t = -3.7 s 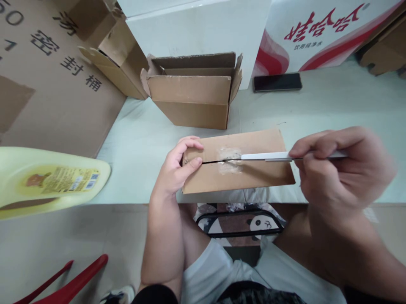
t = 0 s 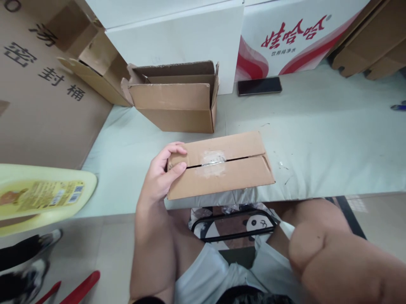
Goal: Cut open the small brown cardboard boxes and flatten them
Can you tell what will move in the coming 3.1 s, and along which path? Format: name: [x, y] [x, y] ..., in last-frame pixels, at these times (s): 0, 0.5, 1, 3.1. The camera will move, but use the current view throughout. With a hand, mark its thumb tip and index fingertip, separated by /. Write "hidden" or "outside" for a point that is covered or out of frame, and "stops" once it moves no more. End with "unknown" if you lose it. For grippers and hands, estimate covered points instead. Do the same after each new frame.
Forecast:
left hand: [188, 163]/[183, 156] [188, 166]/[184, 155] [180, 153]/[165, 152] [175, 176]/[173, 159]

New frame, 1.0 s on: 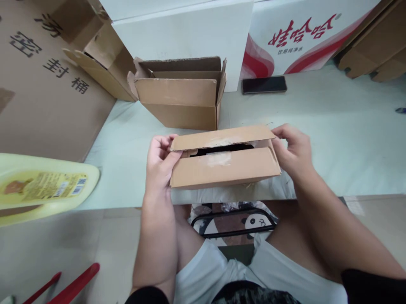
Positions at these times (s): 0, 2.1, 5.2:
small brown cardboard box: [223, 159] [231, 158] [249, 97]
left hand: [185, 149]/[169, 147] [180, 170]/[177, 154] [180, 148]/[186, 133]
right hand: [266, 140]/[264, 141] [308, 148]/[273, 122] unknown

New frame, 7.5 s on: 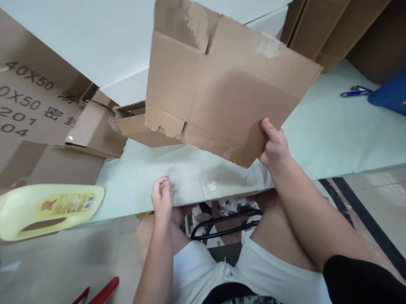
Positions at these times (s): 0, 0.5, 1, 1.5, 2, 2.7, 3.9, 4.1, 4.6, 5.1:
small brown cardboard box: [225, 84] [308, 88] [336, 81] outside [333, 9] hidden [198, 86] stops
small brown cardboard box: [140, 127] [140, 127] [140, 127] [140, 127] [140, 127] [140, 127] [140, 127] [140, 127] [149, 135] [155, 175]
left hand: [168, 181]/[168, 181] [207, 180]/[205, 173] [206, 181]/[204, 173] [205, 181]/[204, 173] [206, 182]/[204, 174] [206, 182]/[204, 174] [198, 181]/[199, 174] [166, 164]/[164, 156] [150, 142]/[143, 138] [151, 185]/[159, 189]
right hand: [264, 118]/[256, 116] [304, 119]/[294, 112] [351, 128]/[371, 118] [395, 32]/outside [342, 56]/[375, 26] unknown

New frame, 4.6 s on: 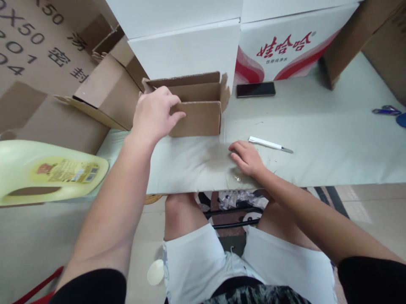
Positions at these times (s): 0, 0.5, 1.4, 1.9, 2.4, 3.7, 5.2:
small brown cardboard box: [189, 106] [218, 147] [218, 142] [219, 145] [212, 125] [213, 150] [214, 150]
white utility knife: [270, 144] [270, 144] [270, 144] [270, 144] [270, 144] [270, 144] [230, 158]
left hand: [184, 115]/[178, 110] [202, 158]/[205, 166] [195, 146]/[180, 127] [193, 143]/[199, 134] unknown
right hand: [230, 153]/[229, 152] [275, 146]/[264, 150] [249, 133]/[245, 123] [257, 149]/[244, 141] [254, 170]/[255, 133] [265, 143]/[261, 134] [217, 152]/[214, 152]

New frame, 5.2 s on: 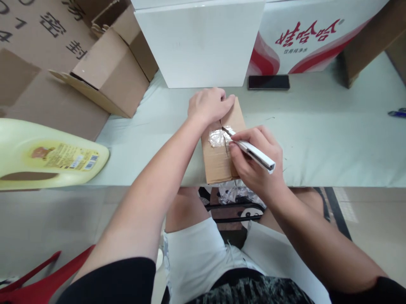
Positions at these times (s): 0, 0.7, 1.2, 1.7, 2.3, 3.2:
white utility knife: [251, 151] [257, 149] [263, 153] [269, 162] hidden [277, 132]
right hand: [234, 145]/[230, 144] [234, 144]/[240, 137] [238, 149]/[244, 144] [241, 155]/[251, 146] unknown

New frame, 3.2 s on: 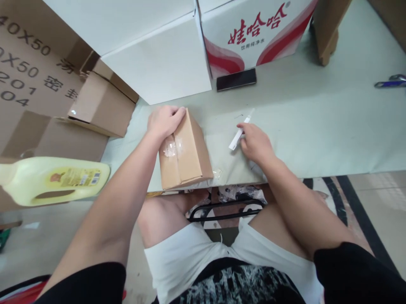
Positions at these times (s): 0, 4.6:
small brown cardboard box: [184, 152] [202, 181]
white utility knife: [240, 132] [253, 136]
right hand: [244, 138]/[237, 126] [219, 150]/[215, 149]

